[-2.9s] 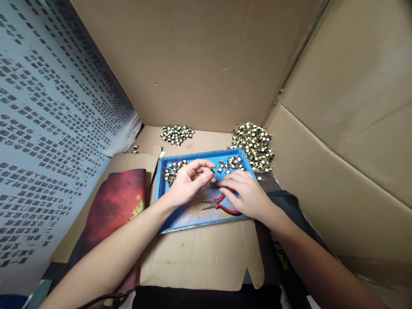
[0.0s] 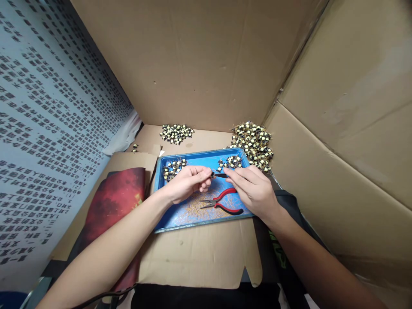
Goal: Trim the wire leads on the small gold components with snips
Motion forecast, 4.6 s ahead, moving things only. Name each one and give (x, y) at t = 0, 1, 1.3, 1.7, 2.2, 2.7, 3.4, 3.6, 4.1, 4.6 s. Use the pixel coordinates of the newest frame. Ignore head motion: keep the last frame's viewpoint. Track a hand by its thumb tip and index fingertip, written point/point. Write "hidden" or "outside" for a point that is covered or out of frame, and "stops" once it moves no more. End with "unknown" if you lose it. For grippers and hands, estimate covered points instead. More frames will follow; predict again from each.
left hand: (213, 171)/(210, 182) (212, 172)/(210, 180) (212, 172)/(211, 180) (212, 173)/(213, 176) (214, 177)/(216, 177) (214, 178)/(216, 181) (214, 181)/(218, 176) (215, 181)/(217, 176) (214, 180)/(217, 175) (211, 169)/(214, 179)
right hand: (233, 182)/(221, 169) (231, 182)/(222, 170) (231, 182)/(222, 170) (234, 177)/(228, 166) (228, 180)/(221, 180) (228, 181)/(220, 182) (229, 181)/(226, 176) (229, 181)/(221, 180) (227, 181)/(219, 181) (233, 178)/(225, 175)

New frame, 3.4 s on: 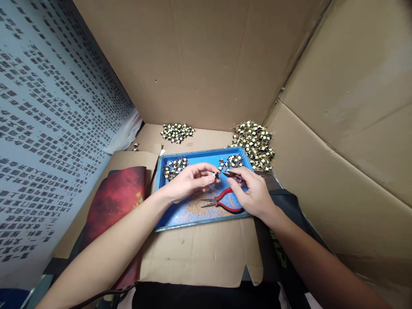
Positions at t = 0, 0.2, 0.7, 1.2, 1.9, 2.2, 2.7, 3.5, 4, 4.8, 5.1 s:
left hand: (216, 180)/(219, 175) (216, 179)/(218, 175) (216, 179)/(219, 174) (212, 168)/(215, 178) (211, 163)/(216, 179) (211, 163)/(215, 180) (215, 177)/(216, 178) (176, 145)/(175, 140) (177, 148)/(182, 149) (186, 167)/(189, 165) (184, 171)/(189, 170)

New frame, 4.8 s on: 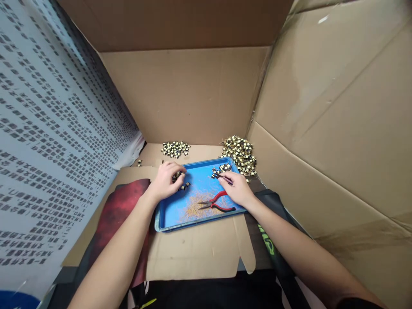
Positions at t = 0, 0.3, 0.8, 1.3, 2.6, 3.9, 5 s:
small black snips: (225, 178) (223, 179) (222, 181) (221, 178) (225, 189) (223, 190) (222, 191)
left hand: (185, 175)/(187, 173) (183, 179)/(187, 178) (183, 184)/(189, 184) (184, 185)/(187, 185) (204, 190)/(202, 191) (208, 190)/(207, 180) (212, 194)/(212, 200)
right hand: (219, 178)/(216, 178) (219, 179)/(215, 179) (218, 182)/(214, 181) (218, 181)/(215, 180) (214, 189)/(224, 191) (213, 190)/(208, 183) (213, 193)/(211, 193)

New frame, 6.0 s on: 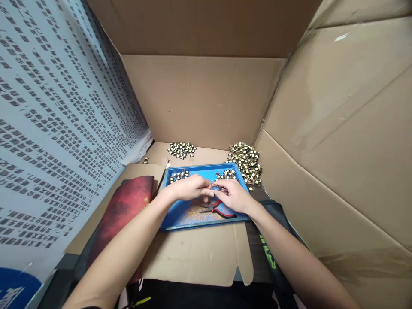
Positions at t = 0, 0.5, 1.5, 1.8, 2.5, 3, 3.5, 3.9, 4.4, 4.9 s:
red-handled pliers: (216, 209) (216, 209) (216, 209) (216, 209) (216, 209) (216, 209) (216, 206) (216, 205) (231, 187) (230, 187)
small black snips: (221, 189) (222, 191) (220, 187) (229, 181) (227, 184) (226, 189) (212, 188) stops
small gold component: (212, 187) (214, 190) (213, 183) (211, 183) (213, 187) (213, 187) (208, 176) (209, 176) (213, 182) (215, 188)
left hand: (215, 195)/(207, 199) (216, 191)/(214, 196) (210, 181)/(211, 192) (211, 181)/(212, 191) (216, 189)/(218, 190) (215, 191)/(211, 197) (209, 178)/(209, 184) (210, 179)/(211, 183) (213, 185)/(215, 191) (216, 190)/(213, 199)
right hand: (214, 191)/(209, 190) (214, 193)/(218, 199) (223, 182)/(217, 184) (219, 183)/(216, 177) (216, 187)/(217, 189) (217, 187)/(218, 190) (212, 207)/(214, 204) (216, 211)/(217, 206) (221, 184)/(222, 181) (218, 188)/(217, 189)

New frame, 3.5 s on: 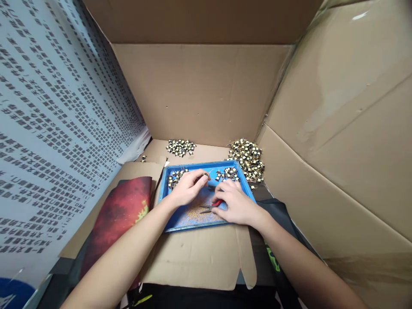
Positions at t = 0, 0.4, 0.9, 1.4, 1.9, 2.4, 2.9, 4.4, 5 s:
red-handled pliers: (216, 207) (217, 206) (233, 187) (232, 187) (229, 187) stops
small gold component: (208, 175) (208, 176) (213, 182) (215, 188) (215, 189) (214, 188) (214, 188) (214, 191) (212, 184)
left hand: (209, 177)/(209, 183) (210, 179)/(211, 182) (214, 185)/(215, 191) (217, 190)/(213, 200) (217, 190)/(214, 199) (217, 191)/(214, 197) (217, 191)/(210, 201) (218, 197)/(217, 197) (214, 186)/(213, 193)
right hand: (213, 208)/(214, 205) (217, 212)/(217, 206) (222, 184)/(223, 180) (218, 188)/(217, 189) (218, 189)/(220, 193) (217, 190)/(220, 195) (217, 190)/(221, 195) (216, 192)/(222, 198) (218, 194)/(217, 184)

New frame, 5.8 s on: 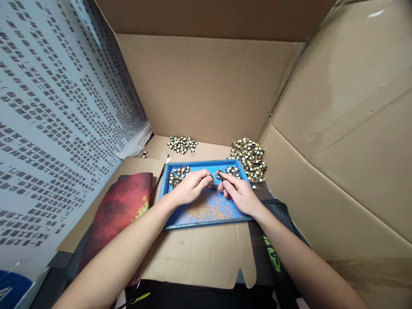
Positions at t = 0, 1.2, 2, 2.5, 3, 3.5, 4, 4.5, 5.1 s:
red-handled pliers: (224, 180) (225, 188) (236, 174) (222, 187) (226, 187) (223, 186) (221, 189) (228, 185) (231, 183)
small gold component: (212, 177) (214, 177) (220, 188) (214, 177) (216, 180) (217, 182) (213, 178) (209, 173) (214, 178)
left hand: (212, 178)/(209, 186) (215, 180)/(211, 189) (218, 187)/(216, 196) (214, 179)/(211, 188) (216, 183)/(213, 192) (218, 187)/(218, 194) (213, 179)/(211, 186) (209, 172)/(208, 179) (215, 180)/(220, 177)
right hand: (223, 183)/(215, 174) (223, 180)/(215, 173) (230, 174)/(224, 166) (222, 183)/(213, 179) (224, 178)/(216, 174) (223, 179)/(216, 175) (219, 184)/(210, 184) (224, 175)/(219, 176) (221, 183)/(220, 180)

